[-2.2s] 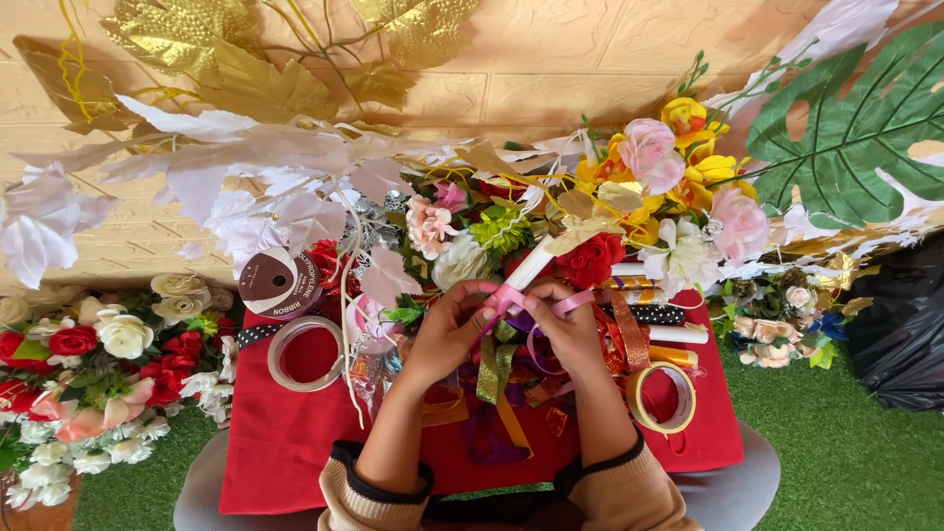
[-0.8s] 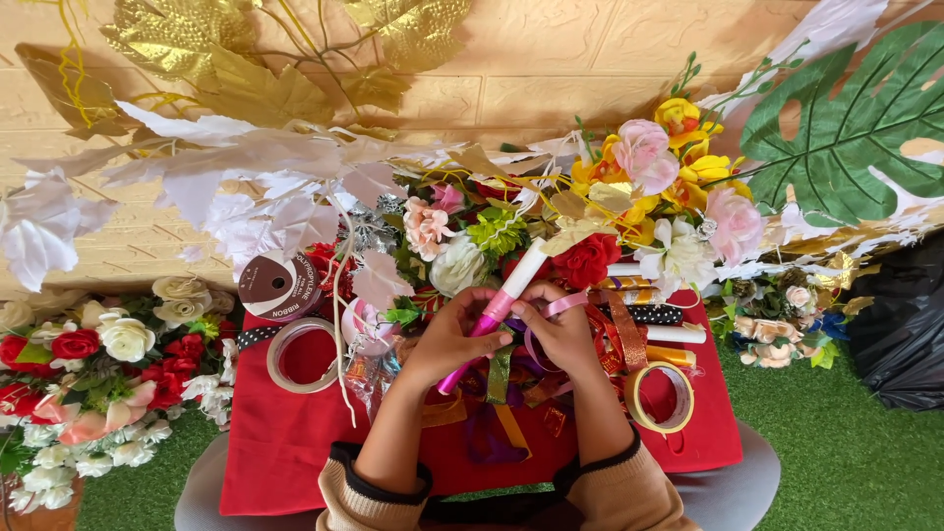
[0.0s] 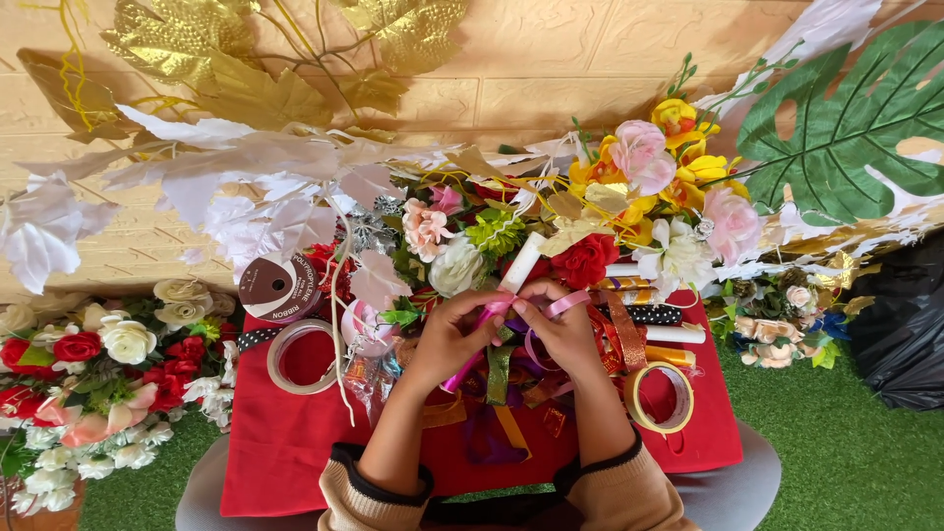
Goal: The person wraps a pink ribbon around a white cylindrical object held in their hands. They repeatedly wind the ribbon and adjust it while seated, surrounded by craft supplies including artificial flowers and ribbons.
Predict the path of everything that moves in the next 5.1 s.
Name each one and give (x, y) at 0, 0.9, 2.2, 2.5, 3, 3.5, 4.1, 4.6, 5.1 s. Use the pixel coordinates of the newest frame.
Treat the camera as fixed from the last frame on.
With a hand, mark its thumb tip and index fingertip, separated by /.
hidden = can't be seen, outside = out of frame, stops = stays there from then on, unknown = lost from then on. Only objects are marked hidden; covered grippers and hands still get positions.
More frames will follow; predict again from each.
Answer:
pink satin ribbon: (528, 305) (518, 316) (523, 325) stops
left hand: (502, 321)/(513, 293) (489, 317)/(498, 288) (501, 333)/(499, 300) (497, 326)/(496, 299) (490, 317)/(496, 298) (485, 313)/(494, 297) (505, 332)/(492, 294) (509, 340)/(496, 299) (496, 331)/(494, 297)

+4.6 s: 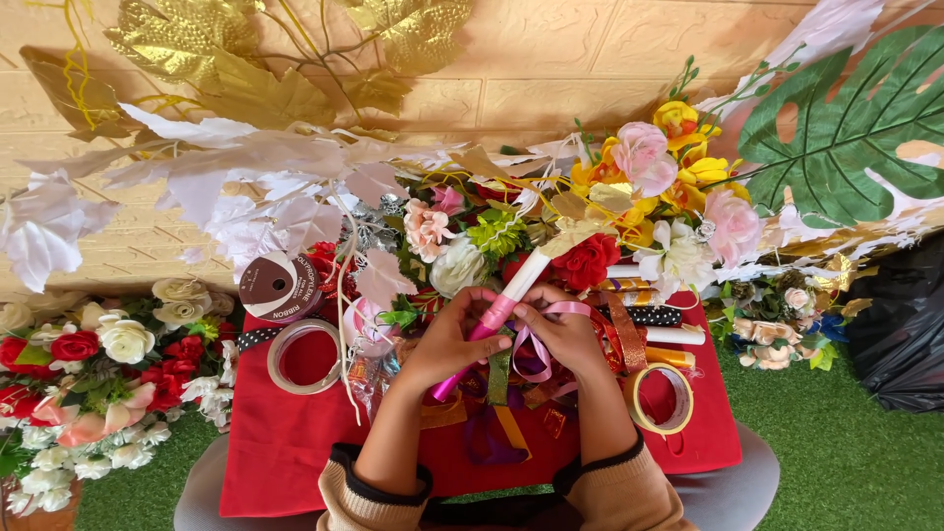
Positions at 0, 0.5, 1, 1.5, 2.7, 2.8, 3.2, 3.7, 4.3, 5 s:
left hand: (510, 341)/(497, 299) (496, 331)/(495, 297) (502, 338)/(499, 290) (501, 338)/(495, 308) (505, 335)/(496, 298) (502, 333)/(495, 302) (496, 326)/(494, 300) (490, 314)/(504, 298) (504, 334)/(489, 297) (497, 321)/(497, 301)

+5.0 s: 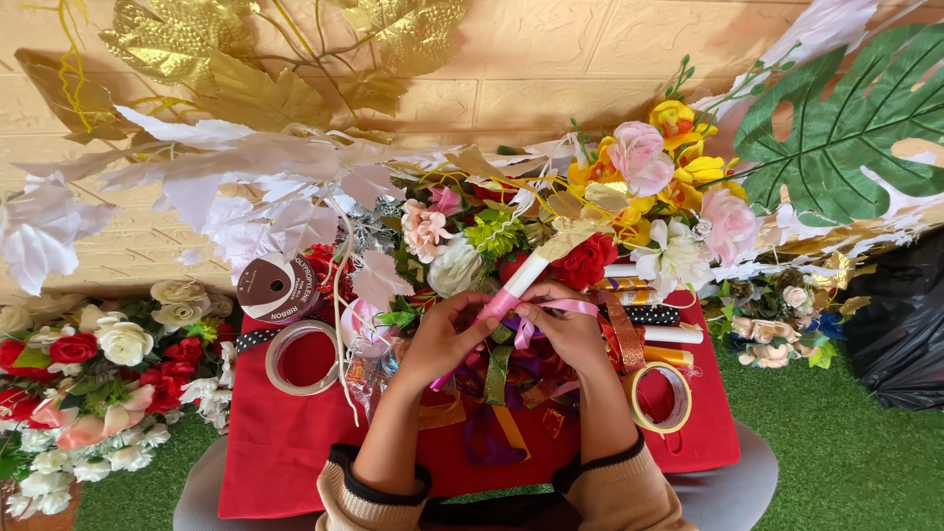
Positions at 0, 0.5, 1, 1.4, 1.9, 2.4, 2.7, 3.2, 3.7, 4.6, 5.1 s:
left hand: (495, 321)/(495, 301) (489, 307)/(498, 292) (493, 319)/(496, 290) (501, 329)/(495, 292) (498, 321)/(498, 293) (480, 311)/(489, 281) (477, 310)/(493, 289) (502, 331)/(494, 298) (494, 317)/(505, 295) (495, 322)/(491, 295) (495, 322)/(497, 299)

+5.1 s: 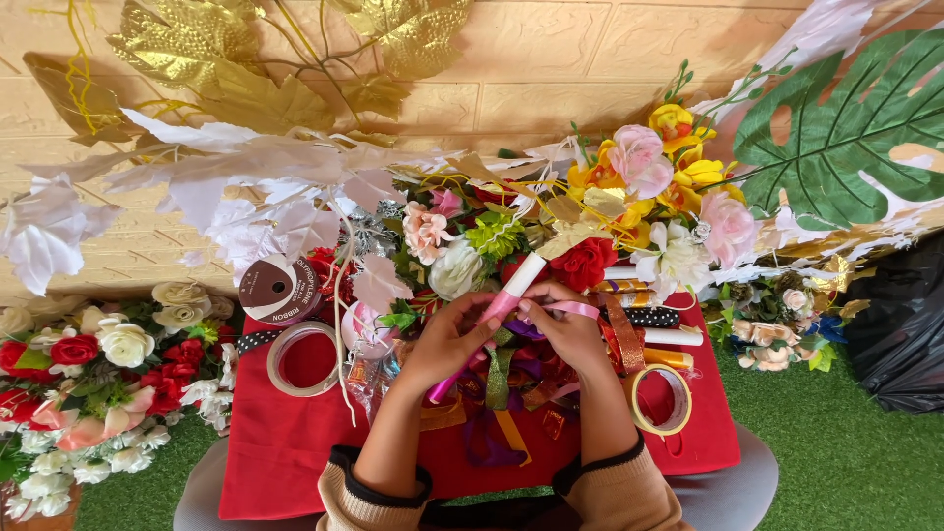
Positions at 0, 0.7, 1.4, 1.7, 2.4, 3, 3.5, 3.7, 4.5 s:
white and magenta cylindrical stick: (487, 326) (487, 324) (488, 330) (486, 327) (489, 322) (484, 326) (472, 314) (480, 326) (487, 329)
left hand: (496, 323)/(497, 301) (487, 312)/(498, 287) (507, 342)/(497, 300) (505, 337)/(498, 296) (497, 327)/(497, 288) (494, 314)/(506, 278) (474, 304)/(482, 274) (487, 318)/(498, 286) (492, 326)/(498, 284)
right hand: (519, 301)/(519, 297) (519, 300)/(520, 295) (520, 302)/(522, 298) (521, 301)/(522, 299) (524, 299)/(522, 297) (528, 295)/(525, 297) (617, 371)/(561, 404) (644, 300)/(582, 336) (537, 309)/(538, 317)

